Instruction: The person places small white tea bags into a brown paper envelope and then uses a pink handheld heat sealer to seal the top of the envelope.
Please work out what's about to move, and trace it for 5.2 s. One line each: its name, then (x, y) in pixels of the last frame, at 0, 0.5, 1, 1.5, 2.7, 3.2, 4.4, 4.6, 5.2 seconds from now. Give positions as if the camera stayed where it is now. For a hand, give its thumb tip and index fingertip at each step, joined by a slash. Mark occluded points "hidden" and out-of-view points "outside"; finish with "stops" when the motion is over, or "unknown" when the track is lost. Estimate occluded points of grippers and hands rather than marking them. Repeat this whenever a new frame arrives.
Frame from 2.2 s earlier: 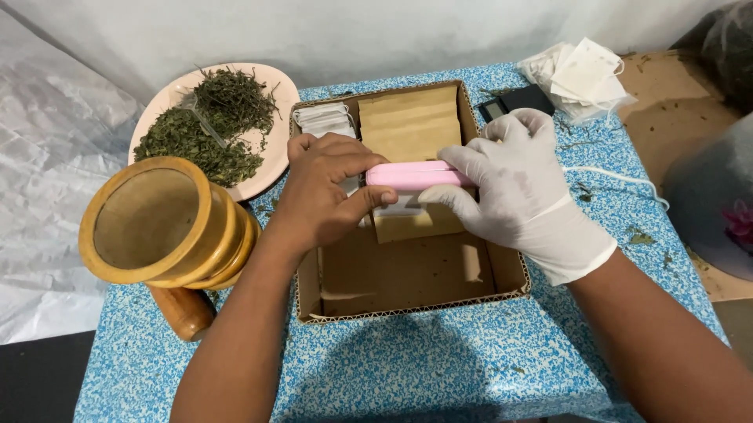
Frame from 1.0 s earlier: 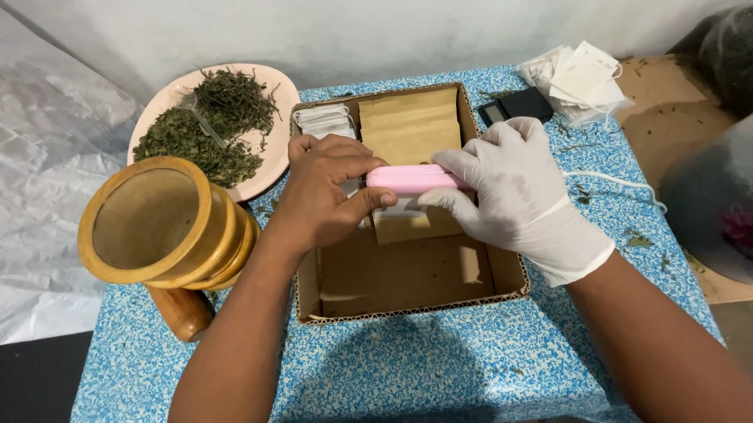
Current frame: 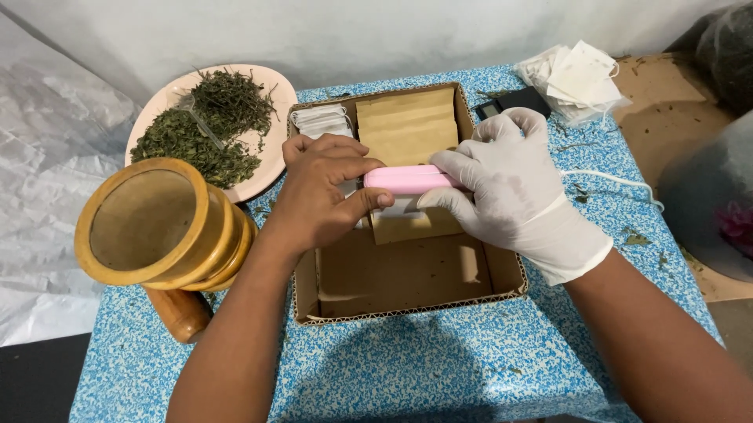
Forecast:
pink heat sealer: (449, 179) (447, 179) (445, 171) (444, 171) (445, 176) (455, 168) (673, 240) (644, 233) (665, 229)
white tea bag: (400, 206) (401, 206) (402, 202) (400, 201) (399, 204) (406, 234) stops
left hand: (396, 198)/(389, 178) (395, 199)/(389, 177) (395, 191)/(387, 169) (394, 190)/(386, 165) (396, 192)/(390, 171) (398, 193)/(386, 129) (598, 214)/(621, 184) (561, 213)/(588, 136) (517, 174)/(539, 124)
right hand: (415, 202)/(437, 166) (415, 202)/(435, 164) (421, 186)/(428, 147) (421, 185)/(427, 148) (415, 196)/(438, 163) (418, 195)/(439, 143) (603, 249)/(661, 211) (586, 244)/(644, 202) (564, 225)/(609, 188)

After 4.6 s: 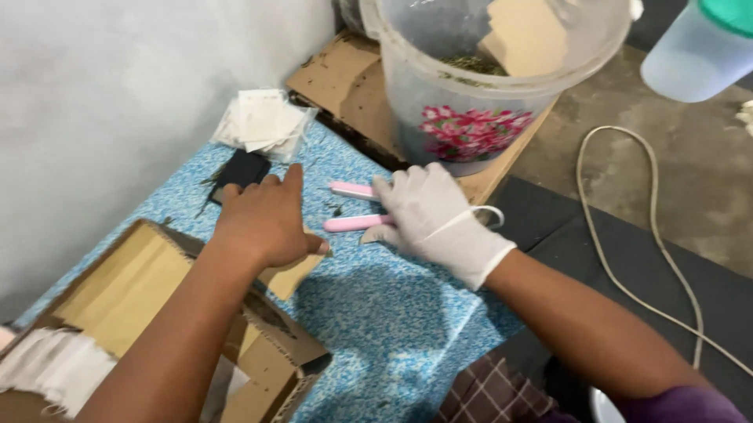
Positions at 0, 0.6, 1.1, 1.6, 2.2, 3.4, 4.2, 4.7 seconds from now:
pink heat sealer: (388, 211) (379, 215) (357, 245) stops
brown paper envelope: (292, 270) (292, 270) (288, 235) (308, 203) (74, 355) (99, 377) (103, 381) (101, 386)
left hand: (324, 246)/(297, 169) (279, 233)/(260, 182) (283, 188)/(288, 186) (292, 182)/(278, 143) (170, 366)/(52, 281) (181, 388)/(82, 350) (179, 390)/(73, 353) (174, 390)/(67, 357)
right hand: (371, 242)/(378, 182) (332, 255)/(337, 202) (321, 247)/(311, 222) (341, 192)/(321, 197) (161, 278)/(99, 232) (132, 327)/(109, 227) (152, 353)/(126, 286) (157, 337)/(134, 310)

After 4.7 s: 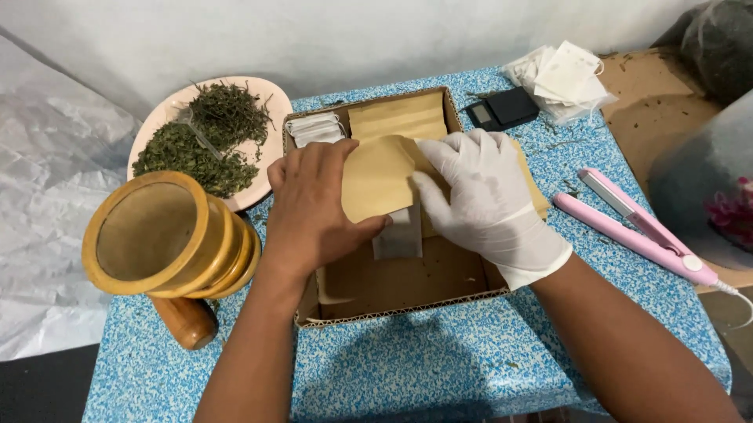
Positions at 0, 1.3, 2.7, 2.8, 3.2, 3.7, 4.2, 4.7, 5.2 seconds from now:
brown paper envelope: (382, 179) (373, 182) (378, 170) (378, 171) (371, 176) (373, 186) (372, 193) (376, 178) (377, 174)
left hand: (387, 222)/(354, 146) (362, 184)/(346, 124) (396, 217)/(343, 116) (394, 217)/(341, 113) (380, 215)/(391, 150) (378, 221)/(373, 156) (380, 222)/(380, 160) (383, 219)/(360, 129) (387, 219)/(360, 129)
right hand: (416, 177)/(420, 147) (398, 196)/(386, 150) (398, 164)/(390, 121) (393, 167)/(390, 124) (393, 166)/(393, 133) (386, 176)/(388, 115) (386, 184)/(384, 103) (399, 163)/(403, 96) (399, 166)/(401, 102)

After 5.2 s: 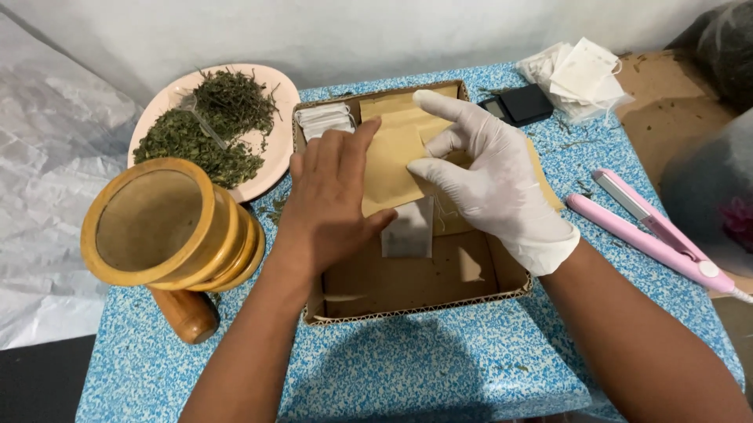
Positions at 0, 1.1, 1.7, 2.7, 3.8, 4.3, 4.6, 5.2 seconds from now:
brown paper envelope: (391, 170) (393, 166) (393, 171) (390, 171) (382, 184) (389, 192) (390, 200) (383, 181)
left hand: (398, 217)/(374, 122) (389, 222)/(375, 124) (398, 225)/(379, 125) (407, 218)/(365, 128) (401, 216)/(382, 136) (402, 229)/(395, 139) (405, 232)/(400, 165) (406, 212)/(377, 136)
right hand: (416, 163)/(419, 96) (409, 175)/(410, 84) (415, 166)/(420, 78) (407, 178)/(424, 76) (410, 170)/(412, 86) (424, 172)/(416, 91) (424, 170)/(421, 88) (404, 174)/(419, 97)

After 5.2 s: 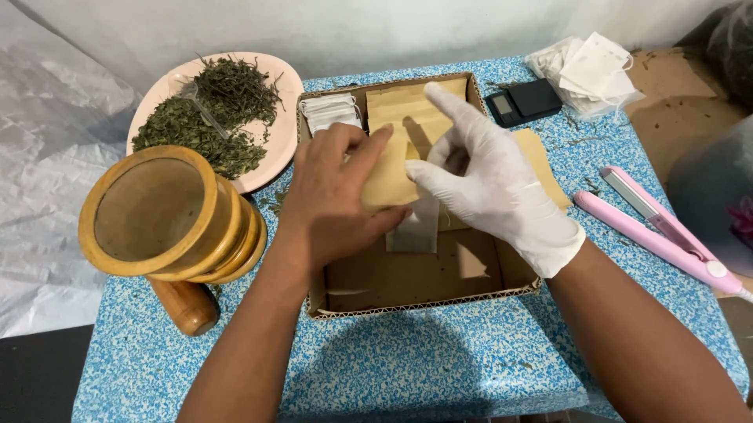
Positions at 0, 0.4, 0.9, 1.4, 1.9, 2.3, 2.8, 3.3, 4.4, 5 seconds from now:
white tea bag: (414, 227) (414, 227) (414, 227) (414, 227) (414, 227) (414, 227) (416, 221) (399, 90) (373, 103) (385, 100)
left hand: (414, 206)/(384, 128) (405, 211)/(389, 136) (405, 203)/(379, 128) (405, 202)/(374, 125) (402, 201)/(371, 125) (407, 208)/(372, 131) (409, 213)/(372, 138) (412, 210)/(363, 131) stops
right hand: (413, 167)/(429, 88) (431, 169)/(428, 93) (433, 180)/(408, 99) (415, 187)/(402, 107) (435, 169)/(421, 91) (433, 183)/(415, 112) (436, 178)/(405, 128) (465, 95)/(426, 75) (416, 89)/(406, 77) (430, 110)/(411, 79)

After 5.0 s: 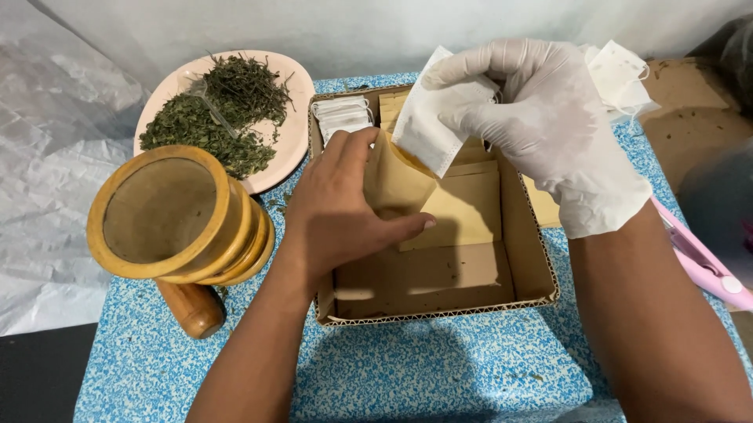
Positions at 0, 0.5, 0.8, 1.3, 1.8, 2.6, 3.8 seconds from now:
white tea bag: (435, 114) (435, 112) (438, 115) (435, 116) (437, 118) (428, 129) (427, 142)
right hand: (452, 117)/(434, 85) (446, 126)/(431, 83) (455, 133)/(433, 88) (446, 126)/(427, 89) (437, 130)/(428, 92) (440, 138)/(430, 107) (436, 149)/(420, 127)

